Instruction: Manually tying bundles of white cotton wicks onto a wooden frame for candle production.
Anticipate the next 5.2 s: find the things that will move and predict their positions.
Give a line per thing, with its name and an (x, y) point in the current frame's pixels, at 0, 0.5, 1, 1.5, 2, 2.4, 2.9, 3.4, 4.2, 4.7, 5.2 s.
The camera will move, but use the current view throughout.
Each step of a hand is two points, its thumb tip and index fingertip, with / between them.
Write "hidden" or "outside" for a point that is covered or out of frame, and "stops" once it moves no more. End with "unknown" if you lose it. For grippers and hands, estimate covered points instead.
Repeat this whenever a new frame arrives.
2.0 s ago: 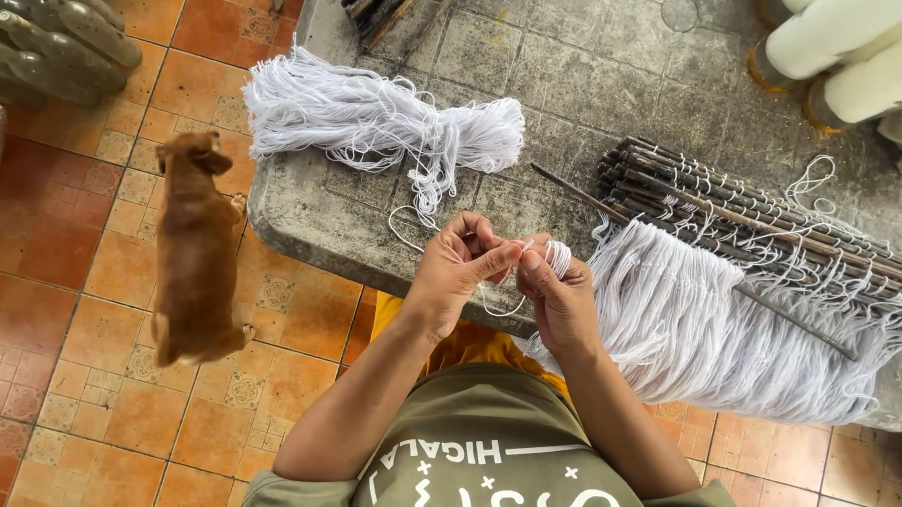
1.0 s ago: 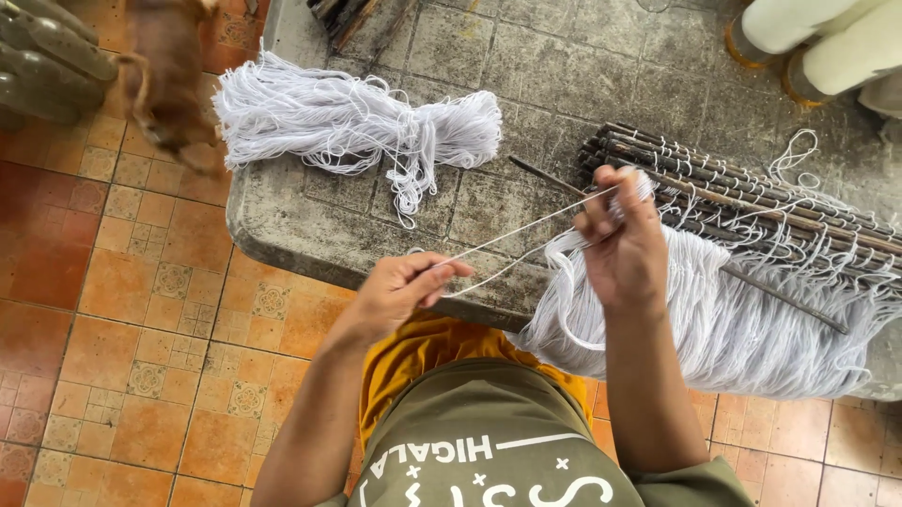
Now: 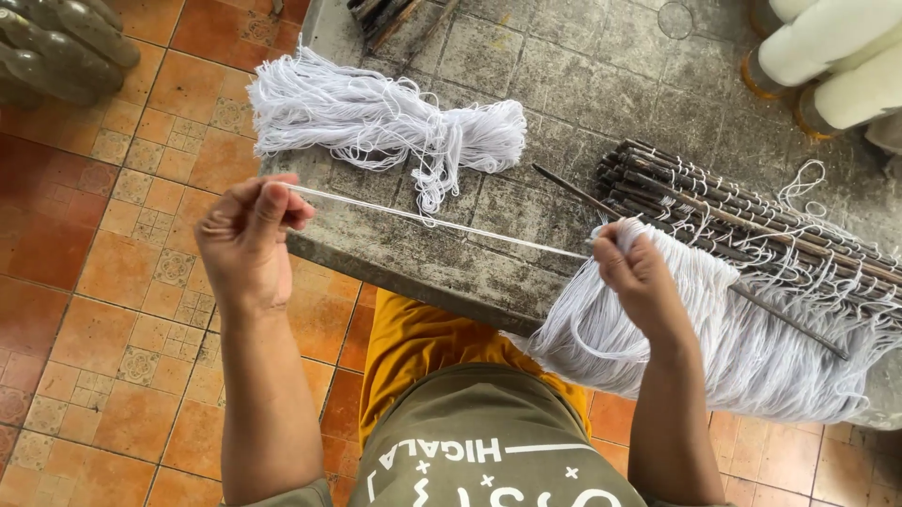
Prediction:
small bunch of white cotton wicks: (626, 237) (593, 234) (506, 211) (552, 241) (562, 222) (549, 230) (539, 230) (550, 228) (562, 233) (552, 240) (631, 320)
single white cotton wick: (440, 223) (444, 234) (464, 240) (455, 275) (523, 250) (524, 239) (505, 249) (493, 238) hidden hidden hidden
left hand: (278, 191)/(285, 183) (356, 181)/(350, 173) (437, 256)/(439, 250) (496, 266)/(504, 254) (520, 264)/(514, 258) (517, 241)/(519, 235) (498, 232)/(492, 239) (469, 215)/(461, 210) (539, 243)/(530, 236) (553, 284)/(548, 254) (420, 184)/(413, 176)
right hand: (607, 241)/(603, 248) (551, 249)/(559, 238) (460, 236)/(464, 219) (501, 271)/(511, 259) (517, 240)/(530, 232) (516, 247)/(526, 245) (527, 235)/(516, 247) (517, 240)/(515, 243) (589, 216)/(536, 198) (595, 216)/(556, 203) (844, 329)/(867, 304)

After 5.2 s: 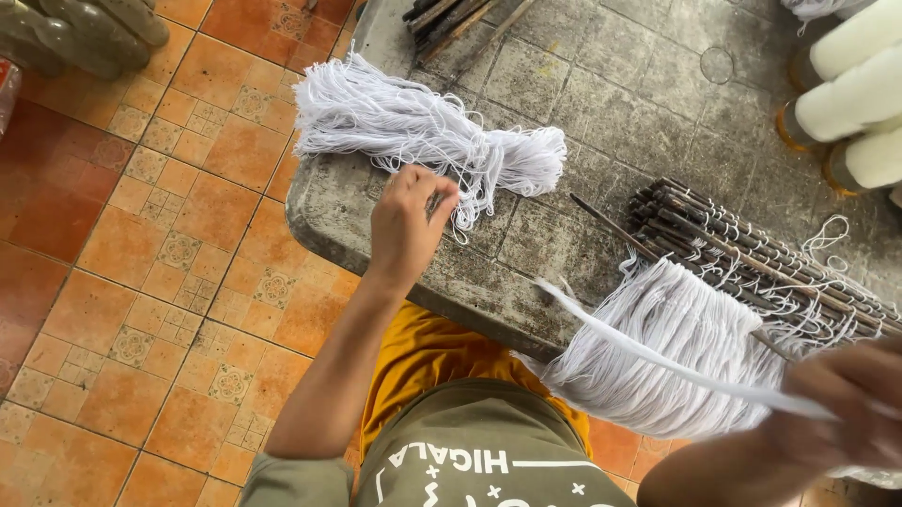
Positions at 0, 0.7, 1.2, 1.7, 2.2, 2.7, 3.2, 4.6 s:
small bunch of white cotton wicks: (676, 366) (560, 257) (684, 337) (717, 349) (707, 356) (596, 280) (573, 285) (633, 280)
single white cotton wick: hidden (503, 248) (567, 274) (566, 267) (516, 316) (467, 268) (505, 290) (537, 308)
left hand: (461, 203)/(454, 195) (491, 248)/(493, 251) (403, 247)/(400, 247) (393, 223)/(394, 222) (469, 243)/(467, 249) (565, 293)/(562, 289) (521, 262)/(515, 264) (533, 263)/(518, 259)
right hand: (901, 402)/outside (509, 266)/(506, 248) (871, 343)/(846, 365) outside outside (565, 265)/(561, 267) (552, 271)/(532, 277) (596, 265)/(588, 260)

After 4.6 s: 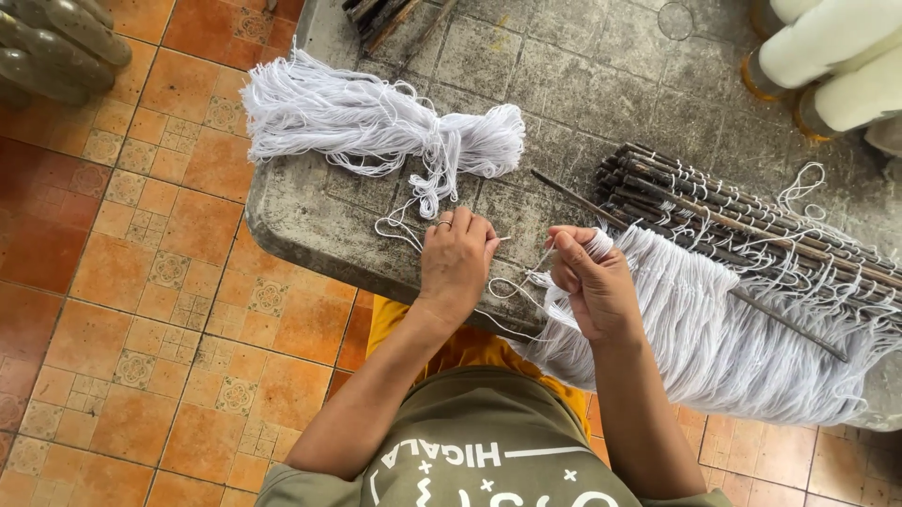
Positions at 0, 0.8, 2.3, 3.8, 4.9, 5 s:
small bunch of white cotton wicks: (598, 246) (574, 252) (627, 242) (585, 250) (572, 233) (569, 235)
single white cotton wick: (507, 286) (511, 281) (452, 221) (476, 262) (533, 244) (532, 246)
left hand: (501, 242)/(485, 239) (530, 249)/(533, 248) (309, 176)/(303, 172) (508, 256)/(521, 243) (531, 240)/(526, 243) (522, 240)/(517, 245)
right hand: (560, 236)/(552, 232) (536, 250)/(529, 239) (593, 245)/(591, 247) (519, 257)/(524, 250) (548, 234)/(535, 248) (544, 233)/(534, 250)

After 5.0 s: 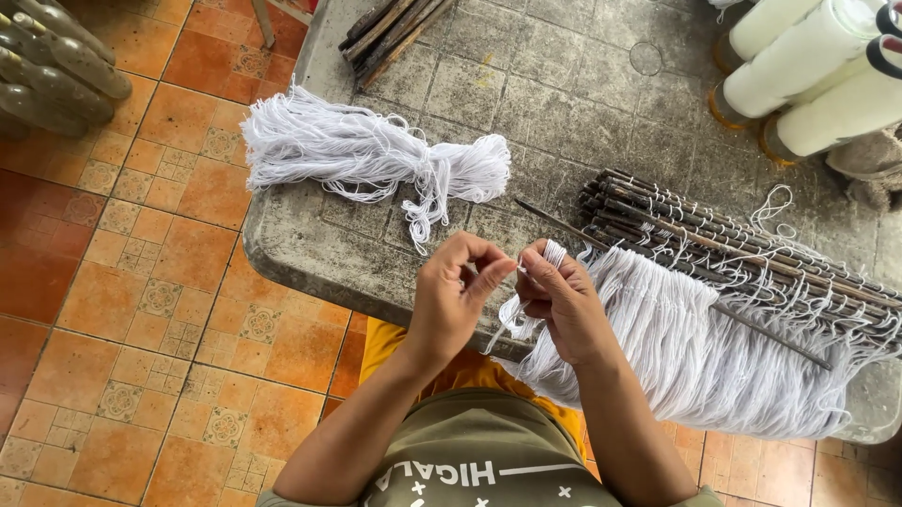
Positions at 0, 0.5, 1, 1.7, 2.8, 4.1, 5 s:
small bunch of white cotton wicks: (552, 255) (557, 261) (559, 267) (542, 276) (561, 269) (533, 281) (581, 275)
single white cotton wick: (517, 266) (503, 268) (494, 269) (483, 302) (501, 260) hidden hidden
left hand: (507, 260)/(503, 265) (490, 262)/(494, 253) (461, 242)/(471, 263) (497, 258)/(494, 252) (490, 245)/(490, 252) (515, 262)/(529, 289) (445, 208)/(442, 200)
right hand: (529, 254)/(520, 270) (522, 257)/(517, 270) (522, 267)/(514, 277) (492, 287)/(492, 274) (511, 270)/(513, 267) (559, 238)/(522, 256) (845, 322)/(843, 379)

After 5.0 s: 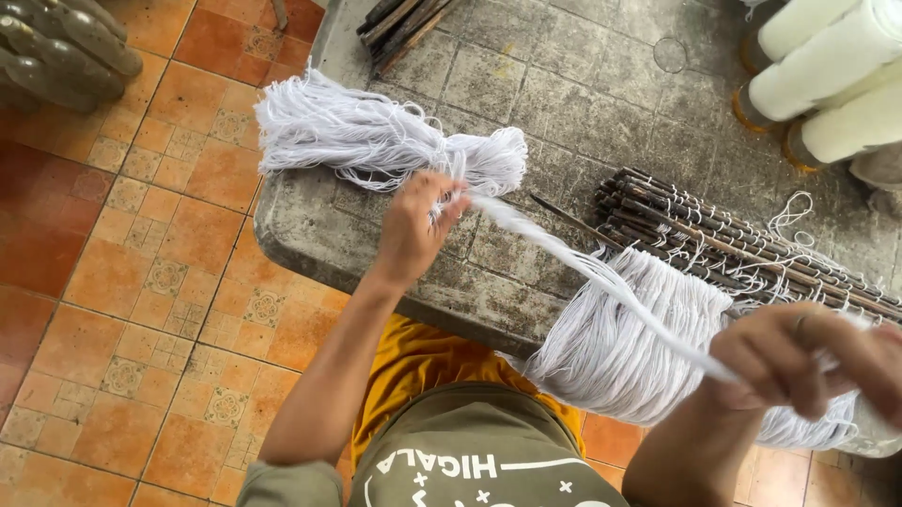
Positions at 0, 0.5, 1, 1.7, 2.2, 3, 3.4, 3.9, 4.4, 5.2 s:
small bunch of white cotton wicks: (606, 279) (500, 184) (498, 192) (589, 404) (655, 273) (674, 257) (500, 281) (535, 287) (548, 284) (548, 286)
single white cotton wick: hidden hidden hidden (517, 296) (538, 297) (493, 258) (466, 284) (489, 269) (495, 271) (501, 281)
left hand: (467, 203)/(464, 195) (444, 201)/(450, 187) (436, 199)/(449, 162) (462, 200)/(481, 185) (474, 287)/(506, 268) (400, 248)/(389, 235) (458, 291)/(455, 289) (497, 282)/(491, 273) (493, 278)/(492, 274) (496, 279)/(479, 272)
right hand: (887, 342)/(882, 401) (475, 190)/(474, 180) (469, 191)/(470, 192) (587, 380)/(593, 371) (629, 273)/(623, 262) (627, 234)/(629, 236) (462, 298)/(459, 280) (483, 289)/(486, 285) (498, 284)/(495, 280) (503, 284)/(499, 269)

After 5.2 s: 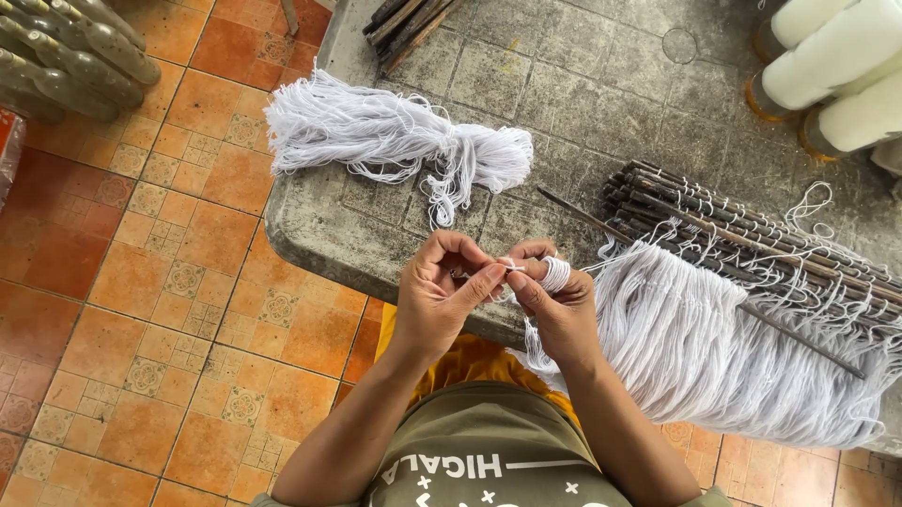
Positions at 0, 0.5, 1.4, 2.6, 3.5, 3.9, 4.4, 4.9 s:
small bunch of white cotton wicks: (555, 275) (559, 271) (746, 230) (505, 246) (572, 263) (586, 250) (577, 255) (570, 243)
single white cotton wick: (507, 270) (512, 263) (518, 248) (468, 305) (453, 295) (470, 280) (532, 265) (490, 279)
left hand: (502, 268)/(485, 261) (504, 275)/(493, 266) (376, 263)/(377, 253) (442, 241)/(441, 241) (498, 288)/(495, 278) (514, 282)/(520, 275) (524, 254)/(519, 257) (529, 257)/(529, 254)
right hand: (509, 274)/(505, 259) (508, 267)/(506, 264) (720, 226)/(721, 230) (465, 270)/(466, 264) (499, 305)/(508, 292) (526, 265)/(531, 258) (524, 275)/(536, 269) (544, 250)/(538, 258)

